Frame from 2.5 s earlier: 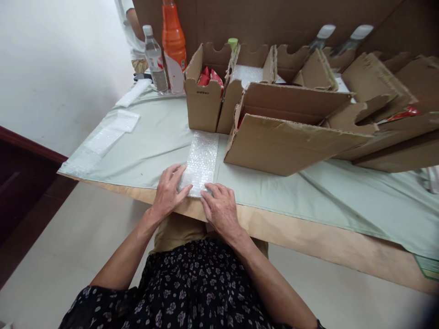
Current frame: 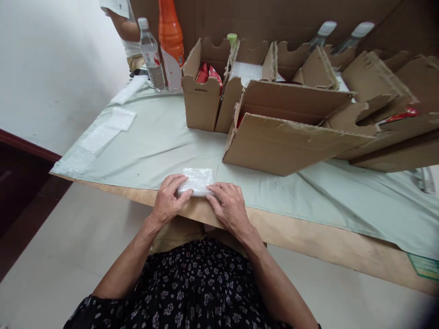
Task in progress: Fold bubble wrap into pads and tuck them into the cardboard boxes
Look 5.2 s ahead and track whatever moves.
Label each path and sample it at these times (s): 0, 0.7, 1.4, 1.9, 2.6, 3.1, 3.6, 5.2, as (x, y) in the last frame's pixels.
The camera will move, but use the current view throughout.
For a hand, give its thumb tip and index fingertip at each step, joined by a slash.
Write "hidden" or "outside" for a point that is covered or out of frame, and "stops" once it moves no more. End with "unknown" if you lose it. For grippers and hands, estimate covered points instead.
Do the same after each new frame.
bubble wrap sheet: (197, 182) (197, 188) (203, 200) (208, 198) (234, 193) (250, 187) (327, 82) hidden
left hand: (189, 188)/(189, 179) (192, 196)/(191, 185) (202, 194)/(204, 189) (205, 191)/(202, 183) (199, 168)/(199, 164) (221, 146)/(218, 135) (228, 164)/(232, 146) (230, 164)/(230, 156)
right hand: (209, 193)/(205, 189) (209, 196)/(206, 200) (215, 207)/(215, 193) (216, 208)/(214, 199) (247, 200)/(242, 197) (267, 192)/(263, 190) (351, 77)/(357, 78) unknown

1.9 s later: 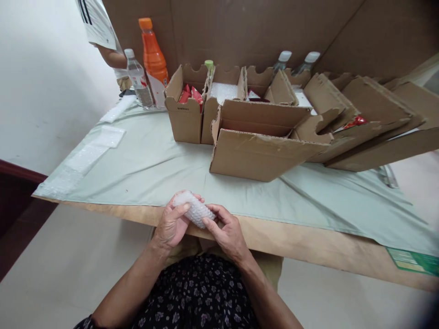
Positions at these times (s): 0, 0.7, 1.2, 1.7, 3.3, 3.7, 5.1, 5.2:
bubble wrap sheet: (195, 209) (219, 202) (233, 195) (282, 102) hidden (242, 141) hidden hidden
left hand: (190, 203)/(188, 195) (184, 180)/(184, 176) (205, 157)/(202, 148) (213, 174)/(216, 156) (216, 174)/(215, 166) (213, 173)/(217, 166) (212, 176)/(212, 154) (215, 176)/(211, 151)
right hand: (203, 218)/(202, 209) (231, 208)/(227, 205) (247, 199)/(244, 197) (295, 100)/(304, 99) unknown

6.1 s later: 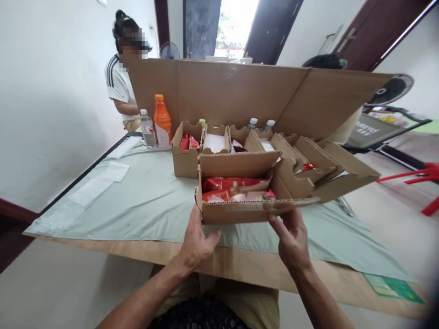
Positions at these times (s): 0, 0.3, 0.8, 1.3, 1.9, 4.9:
cardboard box with red snack packets: (244, 192) (178, 189) (137, 171) (158, 150) stops
left hand: (216, 226)/(206, 202) (166, 225)/(152, 212) unknown
right hand: (266, 209)/(271, 199) (202, 196)/(205, 182) (157, 176)/(161, 165) (173, 189)/(167, 186) (174, 201)/(170, 198) unknown

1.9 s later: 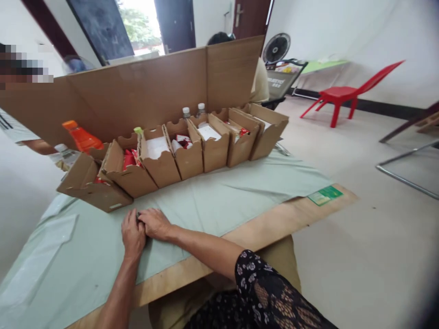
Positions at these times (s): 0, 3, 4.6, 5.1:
left hand: (140, 219)/(138, 208) (90, 156)/(81, 155) (248, 179)/(250, 176) (250, 184)/(255, 179)

